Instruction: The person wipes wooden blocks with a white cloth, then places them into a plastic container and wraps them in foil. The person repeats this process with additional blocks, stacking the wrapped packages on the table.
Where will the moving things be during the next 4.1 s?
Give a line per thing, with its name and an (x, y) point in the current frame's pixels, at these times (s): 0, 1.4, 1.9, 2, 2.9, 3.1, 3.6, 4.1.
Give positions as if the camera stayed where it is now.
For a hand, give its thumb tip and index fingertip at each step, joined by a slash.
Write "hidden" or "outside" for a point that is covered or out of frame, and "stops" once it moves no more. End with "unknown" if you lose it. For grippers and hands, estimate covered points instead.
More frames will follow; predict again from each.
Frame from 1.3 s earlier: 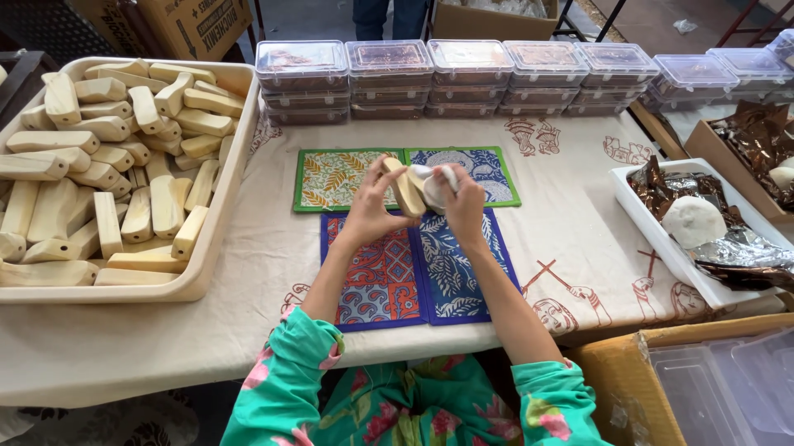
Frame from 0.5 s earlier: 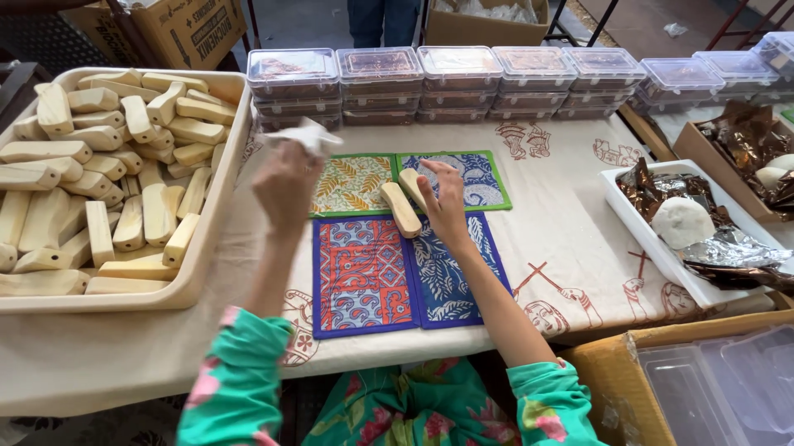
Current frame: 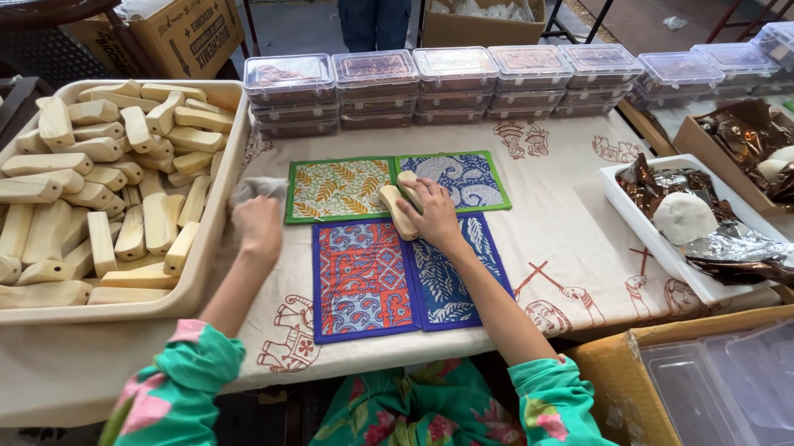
pale wooden block: (397, 212) (366, 190) (365, 182) (383, 189) (399, 204) (403, 198) (403, 194) (399, 205)
pale wooden block: (408, 182) (426, 190) (427, 193) (427, 191) (413, 203) (416, 199) (417, 200) (403, 215)
left hand: (267, 216)/(269, 219) (354, 181)/(358, 168) (377, 185)/(368, 180) (385, 187)/(377, 180) (407, 207)/(385, 179) (413, 212)/(384, 177) (411, 220)/(377, 181) (394, 222)/(374, 185)
right hand: (398, 203)/(408, 182) (424, 187)/(443, 166) (432, 181)/(433, 187) (435, 176)/(427, 182) (406, 200)/(408, 181) (410, 195)/(412, 177) (414, 192)/(419, 160) (414, 218)/(407, 191)

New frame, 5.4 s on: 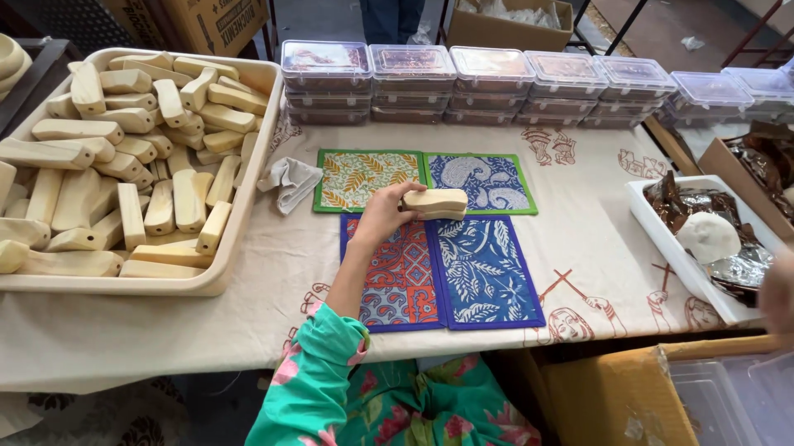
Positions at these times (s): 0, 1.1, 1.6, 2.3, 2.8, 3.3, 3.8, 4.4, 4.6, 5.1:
pale wooden block: (435, 198) (437, 198) (437, 199) (437, 198) hidden hidden hidden (478, 188) (492, 174) (445, 192)
pale wooden block: (438, 213) (440, 212) (439, 214) (437, 212) hidden hidden hidden (477, 201) (484, 185) (441, 201)
copper and silver foil sheet: hidden hidden (646, 207) (440, 157) (419, 200) (437, 189) (399, 177) (416, 199) (413, 195) (423, 204)
left hand: (422, 217)/(423, 187) (424, 215)/(427, 186) (426, 219)/(423, 181) (397, 173)/(393, 164) (409, 194)/(410, 178) (362, 159)/(385, 157) (376, 178)/(375, 164) (402, 217)/(390, 172) (401, 226)/(390, 172) (431, 223)/(407, 151)
right hand: (747, 298)/(740, 294) (682, 389)/(683, 377) (730, 183)/(737, 173) (509, 153)/(485, 154) (457, 179)/(454, 170) (464, 178)/(478, 136) (456, 195)/(452, 164) (469, 202)/(475, 169) (489, 193)/(504, 171) (459, 199)/(460, 183)

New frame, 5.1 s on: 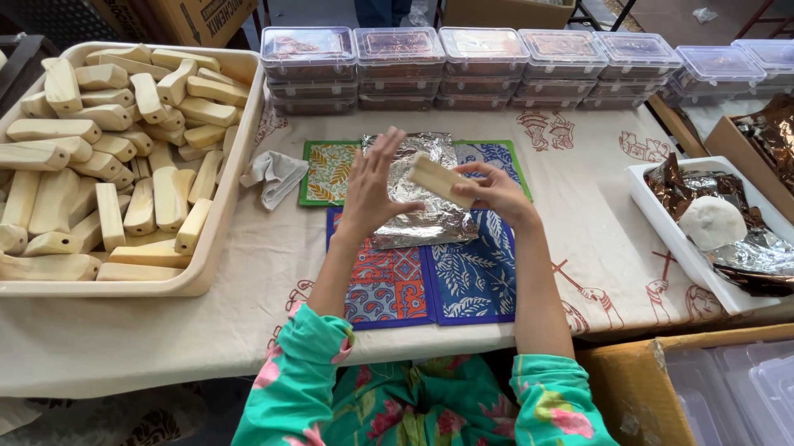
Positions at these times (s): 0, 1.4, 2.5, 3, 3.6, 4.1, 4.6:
pale wooden block: (442, 178) (427, 201) (432, 197) (424, 197) hidden hidden hidden
pale wooden block: (438, 188) (427, 213) (430, 209) (423, 206) hidden hidden hidden
copper and silver foil sheet: (419, 192) (411, 168) (411, 160) (410, 168) (416, 189) (417, 189) (420, 182)
left hand: (429, 212)/(401, 137) (429, 230)/(416, 202) (425, 239)/(413, 202) (400, 218)/(407, 198) (398, 200)/(395, 194) (384, 232)/(385, 170) (414, 204)/(415, 194)
right hand: (458, 185)/(458, 168) (436, 230)/(426, 196) (437, 225)/(425, 191) (440, 221)/(427, 190) (440, 204)/(439, 201) (444, 198)/(443, 205) (444, 198)/(439, 199)

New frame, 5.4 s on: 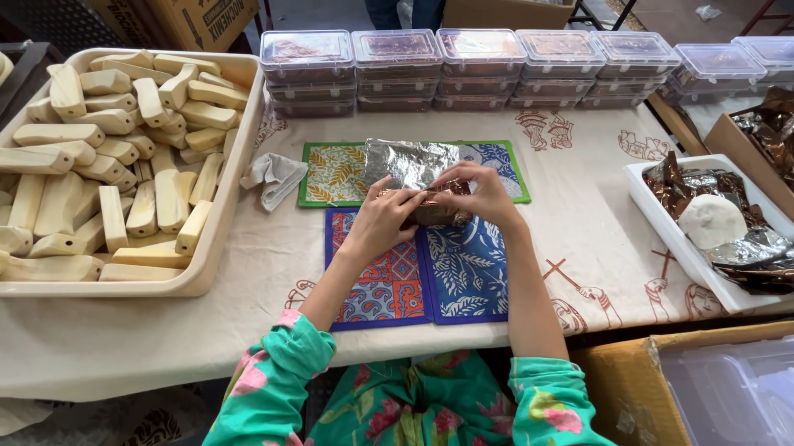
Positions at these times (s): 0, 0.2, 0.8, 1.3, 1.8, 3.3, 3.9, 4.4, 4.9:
copper and silver foil sheet: (416, 182) (415, 183) (410, 191) (406, 192) (409, 191) (429, 202) (416, 192) (430, 193) (433, 190)
left hand: (414, 228)/(424, 193) (413, 226)/(420, 186) (404, 234)/(393, 197) (381, 188)/(371, 178) (399, 199)/(380, 172) (415, 211)/(416, 196) (391, 185)/(394, 181) (418, 205)/(421, 183) (415, 193)/(416, 183)
right hand: (438, 195)/(439, 180) (431, 222)/(427, 190) (434, 225)/(426, 188) (432, 226)/(424, 192) (433, 227)/(428, 190) (438, 201)/(432, 185) (440, 189)/(438, 182) (440, 186)/(438, 176) (472, 154)/(481, 166)

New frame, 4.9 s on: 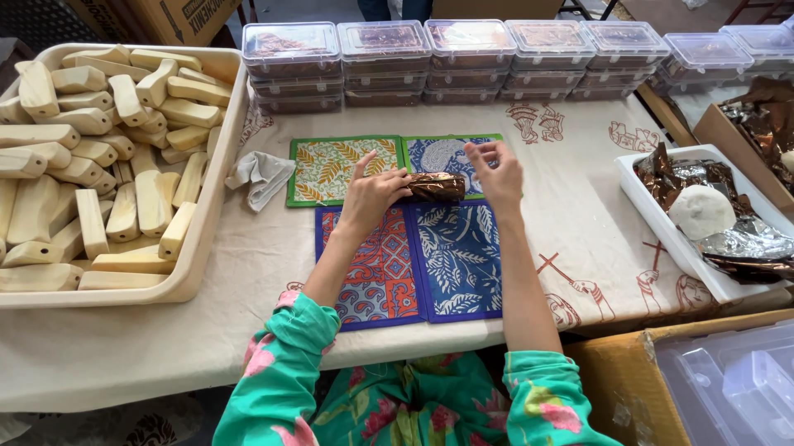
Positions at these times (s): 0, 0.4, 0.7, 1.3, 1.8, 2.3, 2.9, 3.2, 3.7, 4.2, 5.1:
white cloth: (261, 175) (261, 175) (261, 175) (261, 175) (261, 175) (261, 175) (261, 175) (261, 175) (261, 175) (261, 175) (424, 170)
copper and silver foil sheet: (428, 187) (430, 187) (428, 185) (420, 185) (422, 171) (413, 99) (410, 101) (411, 105) (410, 102) (410, 90) (410, 90)
left hand: (410, 191)/(411, 180) (412, 191)/(412, 180) (412, 192)/(412, 182) (401, 193)/(404, 179) (402, 174)/(401, 163) (397, 100)/(399, 91) (385, 99)/(395, 86) (391, 101)/(389, 100) (408, 124)/(390, 88) (326, 109)/(330, 106) (403, 148)/(397, 133)
right hand: (467, 150)/(477, 163) (465, 154)/(482, 141) (433, 183)/(444, 146) (432, 191)/(431, 174) (438, 170)/(434, 154) (432, 96)/(429, 82) (427, 93)/(422, 87) (427, 93)/(433, 92) (428, 93)/(436, 85) (431, 95)/(446, 79) (426, 155)/(422, 149)

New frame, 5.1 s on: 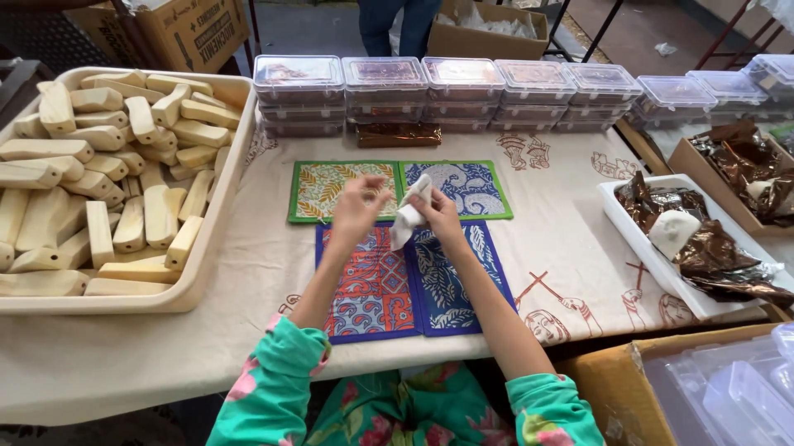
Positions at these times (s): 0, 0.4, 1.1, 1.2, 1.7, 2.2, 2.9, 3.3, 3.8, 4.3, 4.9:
white cloth: (411, 212) (421, 214) (419, 215) (420, 216) (421, 212) (456, 196) (427, 196) (414, 195) (416, 219) (435, 188) (425, 197)
pale wooden block: (158, 217) (158, 217) (159, 229) (157, 234) (157, 229) (312, 175) (402, 210) (388, 198) (391, 216) (386, 207) (387, 206)
pale wooden block: (175, 204) (175, 204) (170, 194) (170, 198) (165, 196) (326, 171) (351, 205) (368, 227) stops
left hand: (389, 193)/(384, 179) (161, 159)/(141, 151) (186, 206)/(120, 163) (182, 208)/(112, 170) (175, 205)/(122, 164) (313, 197)/(310, 150) (408, 195)/(392, 174) (385, 180)/(372, 159) (394, 187)/(393, 171) (388, 182)/(384, 167) (388, 182)/(383, 167)
right hand: (412, 199)/(409, 192) (433, 194)/(430, 177) (431, 196)/(428, 178) (434, 197)/(432, 179) (446, 186)/(442, 176) (498, 188)/(483, 179) (469, 180)/(431, 174) (417, 196)/(412, 185) (415, 205)/(421, 178) (459, 179)/(456, 173) (435, 207)/(436, 198)

